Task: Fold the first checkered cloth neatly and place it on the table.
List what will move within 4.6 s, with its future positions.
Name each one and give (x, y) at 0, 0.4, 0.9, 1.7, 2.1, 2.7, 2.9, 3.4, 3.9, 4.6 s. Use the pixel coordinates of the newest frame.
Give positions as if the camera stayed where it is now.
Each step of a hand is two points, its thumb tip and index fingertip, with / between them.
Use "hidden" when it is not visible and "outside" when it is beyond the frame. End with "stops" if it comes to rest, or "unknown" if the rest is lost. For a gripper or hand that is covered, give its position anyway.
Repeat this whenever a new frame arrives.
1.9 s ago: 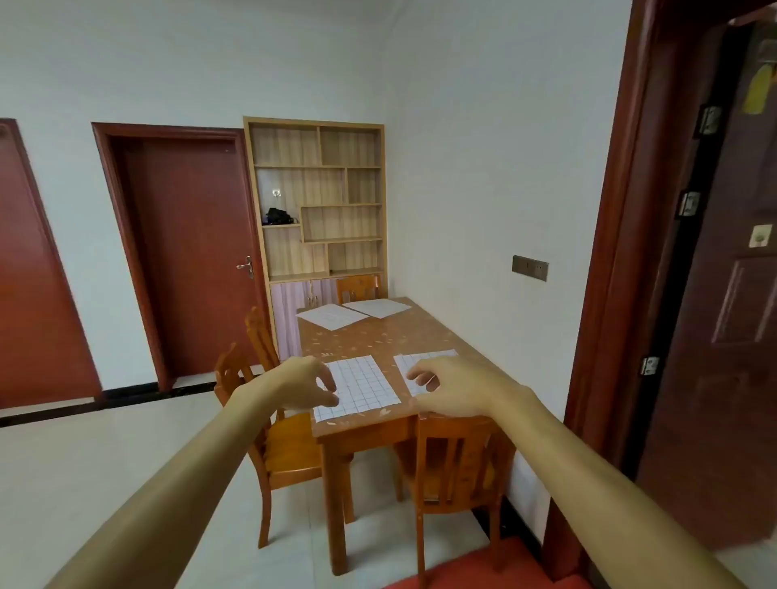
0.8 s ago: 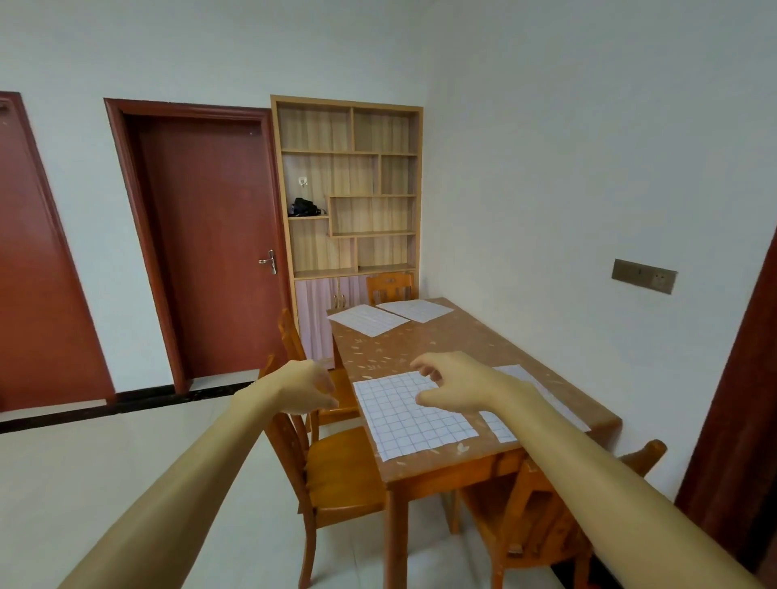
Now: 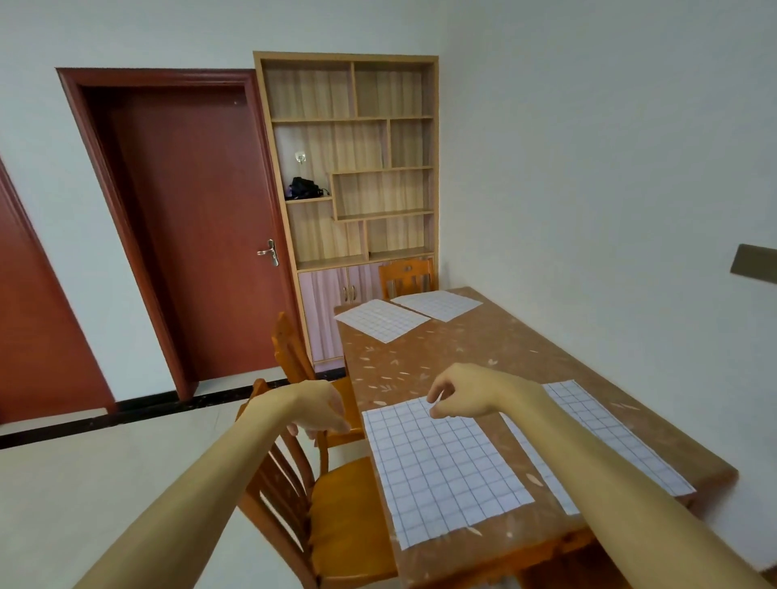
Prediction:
white checkered cloth: (441, 465) (441, 465) (441, 465) (441, 465) (438, 472) (436, 470) (439, 449) (424, 379) (418, 313) (421, 310)
left hand: (349, 425)/(344, 415) (377, 384)/(373, 373) (382, 380)/(381, 375) (384, 397)/(381, 395) (387, 419)/(377, 414) (381, 404)/(370, 412) (385, 388)/(382, 398) (413, 327)/(414, 338) (403, 269)/(411, 275) (402, 270)/(406, 271)
right hand: (429, 411)/(428, 403) (439, 380)/(436, 375) (433, 373)/(433, 372) (444, 395)/(440, 391) (450, 398)/(452, 389) (451, 397)/(454, 400) (444, 383)/(446, 383) (422, 341)/(423, 338) (435, 286)/(435, 278) (452, 264)/(448, 262)

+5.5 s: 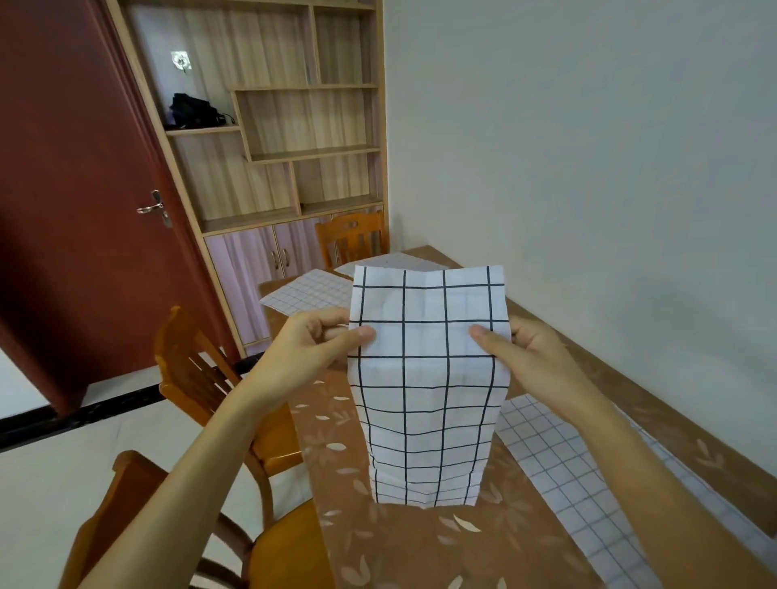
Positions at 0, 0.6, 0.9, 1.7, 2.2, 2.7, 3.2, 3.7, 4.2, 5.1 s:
white checkered cloth: (429, 389) (434, 439) (431, 445) (442, 424) (419, 444) (430, 430) (410, 428) (432, 424) (432, 437) (440, 424)
left hand: (363, 331)/(377, 323) (343, 315)/(367, 317) (356, 316)/(366, 316) (359, 356)/(362, 342) (333, 323)/(353, 312) (362, 351)/(364, 317) (352, 348)/(355, 323) (361, 352)/(366, 329) (351, 366)/(373, 346) (359, 353)/(368, 316)
right hand: (473, 327)/(459, 331) (510, 327)/(495, 334) (521, 300)/(486, 323) (479, 348)/(470, 327) (495, 347)/(478, 334) (508, 324)/(478, 322) (458, 371)/(453, 348) (465, 347)/(457, 328) (494, 358)/(472, 343) (475, 346)/(467, 338)

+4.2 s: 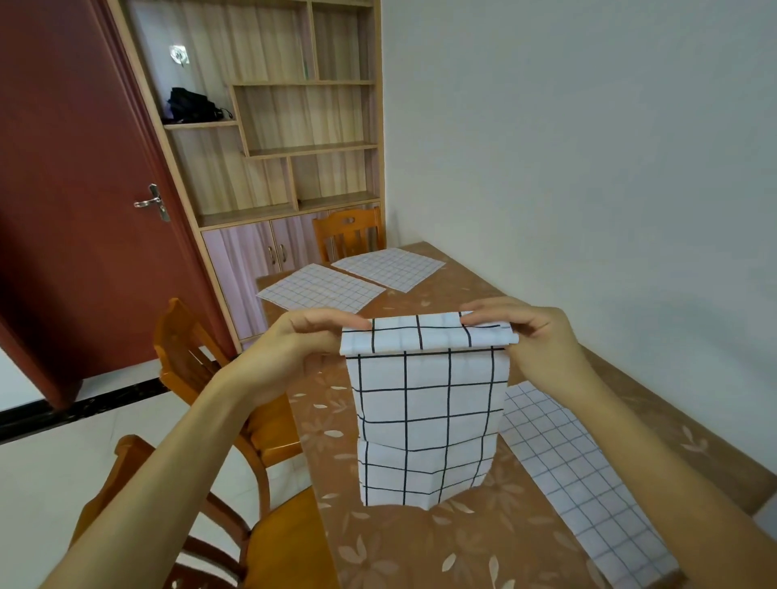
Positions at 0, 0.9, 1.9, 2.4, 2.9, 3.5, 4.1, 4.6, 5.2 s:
white checkered cloth: (429, 403) (437, 388) (410, 383) (422, 363) (419, 351) (403, 367) (412, 346) (423, 379) (411, 400)
left hand: (352, 341)/(373, 322) (360, 327)/(368, 294) (347, 321)/(350, 285) (359, 356)/(366, 329) (331, 301)/(367, 326) (354, 324)/(352, 289) (339, 298)/(353, 294) (369, 340)/(380, 335) (364, 370)/(366, 359)
right hand: (487, 335)/(467, 319) (470, 322)/(462, 315) (461, 339)/(453, 326) (464, 311)/(460, 294) (464, 300)/(461, 284) (482, 309)/(463, 282) (464, 319)/(457, 298) (467, 324)/(454, 310) (449, 379)/(456, 341)

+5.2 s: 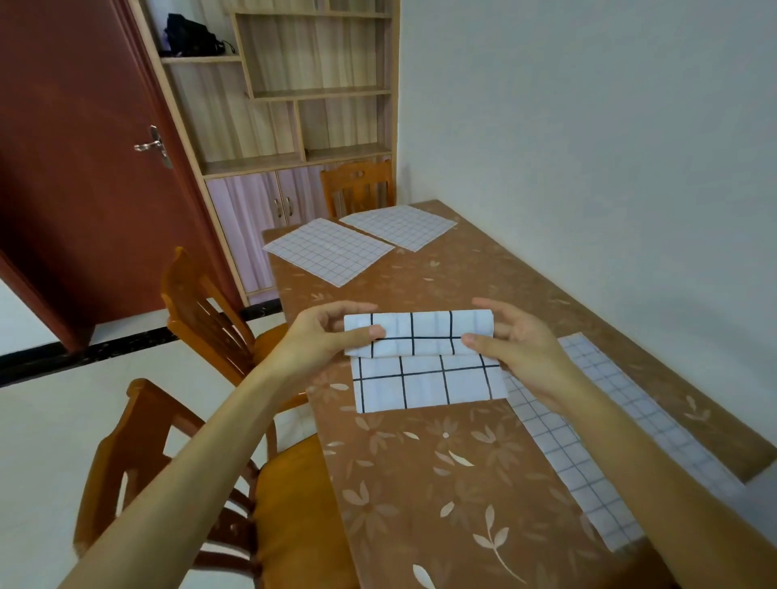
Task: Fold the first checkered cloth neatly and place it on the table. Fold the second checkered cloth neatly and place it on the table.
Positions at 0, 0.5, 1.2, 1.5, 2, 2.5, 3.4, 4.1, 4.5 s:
white checkered cloth: (422, 358) (413, 382) (364, 427) (365, 425) (370, 433) (372, 458) (382, 450) stops
left hand: (376, 326)/(377, 315) (371, 368)/(379, 361) (353, 396)/(350, 401) (369, 391)/(365, 392) (382, 423)/(381, 402) (383, 438)/(382, 415) (372, 453)/(374, 430) (401, 434)/(409, 426) (513, 456)/(518, 457)
right hand: (464, 339)/(472, 301) (441, 370)/(444, 353) (383, 429)/(398, 441) (379, 445)/(394, 451) (389, 462)/(390, 446) (385, 493)/(384, 459) (387, 529)/(388, 498) (455, 467)/(443, 456) (565, 463)/(552, 460)

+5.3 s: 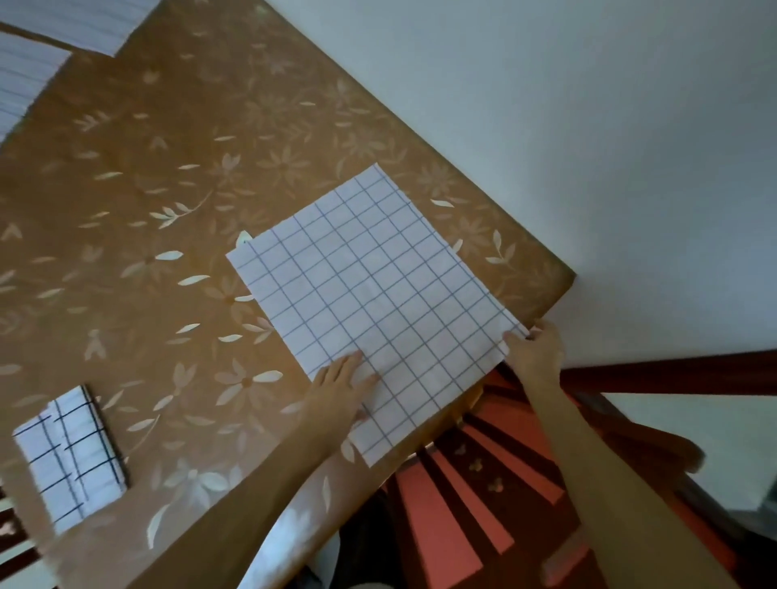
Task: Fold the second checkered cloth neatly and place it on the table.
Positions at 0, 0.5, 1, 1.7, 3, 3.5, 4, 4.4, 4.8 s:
white checkered cloth: (376, 310) (347, 320) (329, 298) (196, 186) (88, 259) (62, 215) (56, 181) (31, 195) (11, 240)
left hand: (355, 438)/(367, 388) (390, 308)/(382, 237) (236, 119)/(216, 124) unknown
right hand: (499, 333)/(528, 328) (385, 287)/(373, 282) (298, 325)/(356, 175) (188, 106)/(266, 215) unknown

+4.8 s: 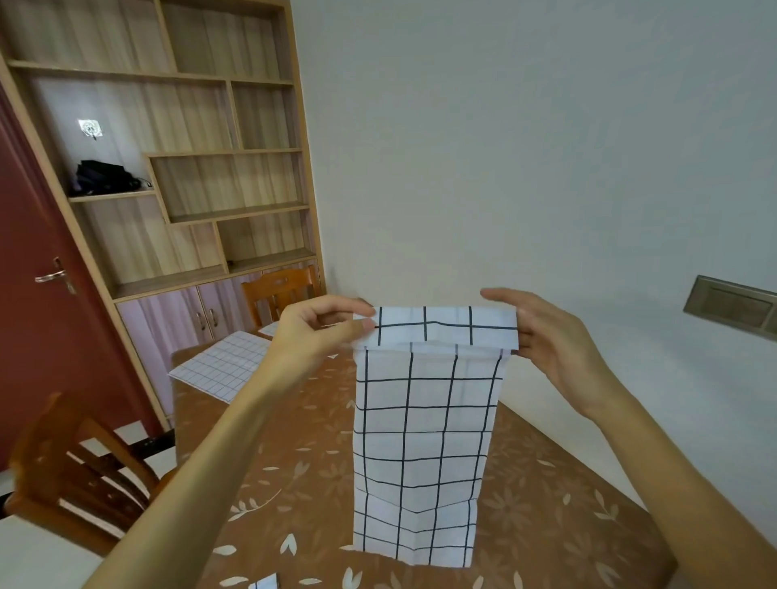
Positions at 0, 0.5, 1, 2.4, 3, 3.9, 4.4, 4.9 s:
white checkered cloth: (427, 425) (433, 409) (432, 401) (397, 399) (409, 400) (407, 401) (408, 391) (430, 383)
left hand: (374, 319)/(373, 311) (372, 332)/(373, 294) (373, 316)/(373, 313) (374, 318)/(374, 291) (352, 305)/(354, 288) (343, 324)/(372, 312) (359, 317)/(355, 286) (360, 309)/(361, 291)
right hand: (505, 307)/(483, 295) (482, 335)/(476, 316) (486, 326)/(483, 311) (450, 352)/(441, 312) (453, 347)/(444, 328) (466, 332)/(453, 311) (500, 299)/(463, 307) (475, 326)/(468, 320)

